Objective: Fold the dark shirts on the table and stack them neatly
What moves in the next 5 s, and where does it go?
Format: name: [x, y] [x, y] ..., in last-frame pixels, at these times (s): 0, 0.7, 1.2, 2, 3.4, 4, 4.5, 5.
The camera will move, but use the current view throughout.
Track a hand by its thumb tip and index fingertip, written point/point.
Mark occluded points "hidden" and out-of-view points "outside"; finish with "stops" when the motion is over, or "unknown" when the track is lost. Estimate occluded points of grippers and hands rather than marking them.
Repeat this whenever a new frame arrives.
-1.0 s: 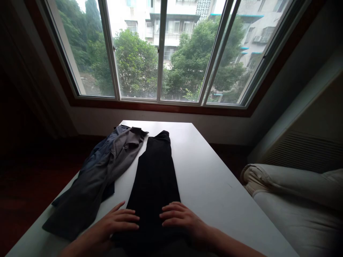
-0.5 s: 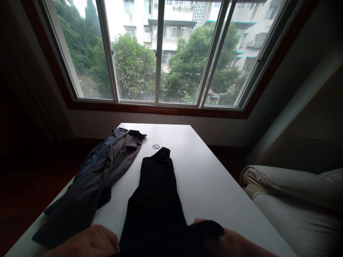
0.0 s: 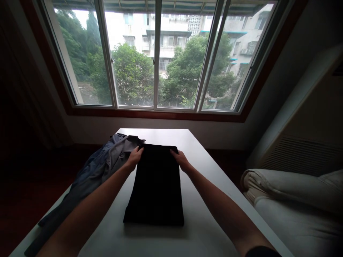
black shirt: [155, 184] [155, 187] [156, 187] [160, 179] [161, 175] [163, 175] [190, 189] [199, 128]
left hand: [145, 146]/[146, 149] [154, 169]/[154, 161] [151, 170]/[149, 162] [152, 177]/[149, 167] [147, 198]/[145, 181] [147, 191]/[149, 181] [171, 138]/[168, 138] [187, 123]/[187, 122]
right hand: [170, 150]/[169, 154] [157, 166]/[157, 158] [155, 167]/[158, 158] [162, 161]/[163, 154] [182, 188]/[172, 186] [183, 185]/[178, 183] [212, 147]/[213, 146] [216, 126]/[216, 124]

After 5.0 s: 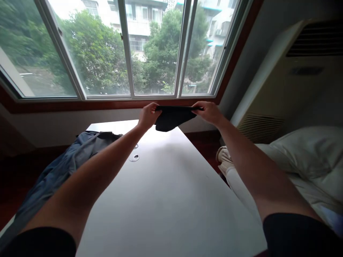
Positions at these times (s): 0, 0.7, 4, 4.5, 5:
black shirt: [174, 116] [181, 150] hidden [182, 146] [182, 146]
gray printed T-shirt: [80, 153] [80, 153] hidden [125, 200] [126, 195]
left hand: [160, 112]/[161, 111] [176, 175]/[178, 174] unknown
right hand: [192, 112]/[191, 111] [187, 154]/[188, 149] unknown

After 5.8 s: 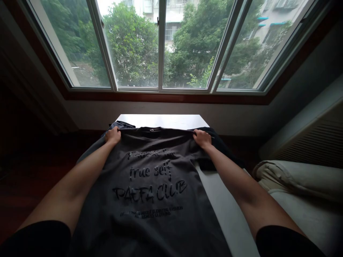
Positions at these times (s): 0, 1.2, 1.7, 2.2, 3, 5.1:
gray printed T-shirt: [151, 193] [158, 176] [151, 185] [149, 194] [149, 216] [152, 193]
left hand: [120, 132]/[117, 131] [145, 177]/[152, 168] [70, 255]/[94, 236] outside/[67, 251] outside [175, 212]/[184, 204]
right hand: [193, 134]/[194, 134] [179, 165]/[177, 162] outside outside outside unknown

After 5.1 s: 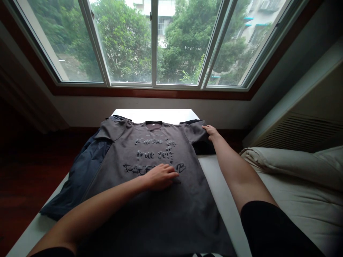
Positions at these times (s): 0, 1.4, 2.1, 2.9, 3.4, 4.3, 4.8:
gray printed T-shirt: [153, 171] [152, 174] [152, 172] [143, 176] [132, 175] [135, 173] [136, 171]
left hand: [172, 183]/[180, 177] [212, 228]/[219, 220] [204, 233]/[209, 229] [190, 238]/[189, 236] [151, 253]/[150, 247] [162, 230]/[160, 226] [164, 230]/[175, 225]

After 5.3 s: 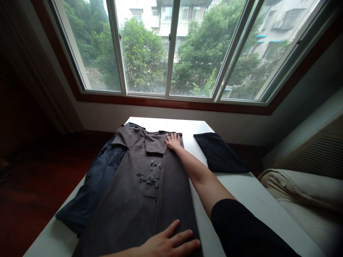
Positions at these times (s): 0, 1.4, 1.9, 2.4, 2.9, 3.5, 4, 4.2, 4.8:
left hand: outside/[197, 251] outside outside outside outside outside outside outside outside
right hand: [166, 140]/[168, 136] [144, 142]/[148, 140] unknown

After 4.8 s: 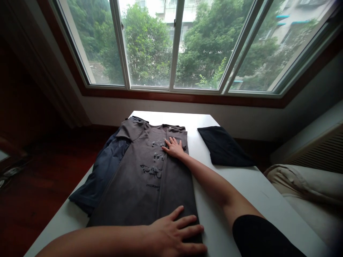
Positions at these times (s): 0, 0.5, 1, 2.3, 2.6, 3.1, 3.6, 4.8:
gray printed T-shirt: [151, 174] [151, 173] [151, 173] [158, 171] [171, 168] [172, 169] [171, 172] [169, 167]
left hand: outside/[207, 249] [195, 245]/[206, 242] [196, 238]/[205, 236] [218, 242]/[218, 238] [236, 238]/[238, 232] [228, 245]/[236, 232] [216, 252]/[227, 232] [152, 232]/[163, 206]
right hand: [163, 146]/[165, 140] [185, 134]/[188, 134] [182, 131]/[187, 127] [189, 126]/[186, 124] [196, 125]/[192, 123] [191, 130]/[191, 128] [185, 138]/[186, 135] [128, 138]/[131, 132]

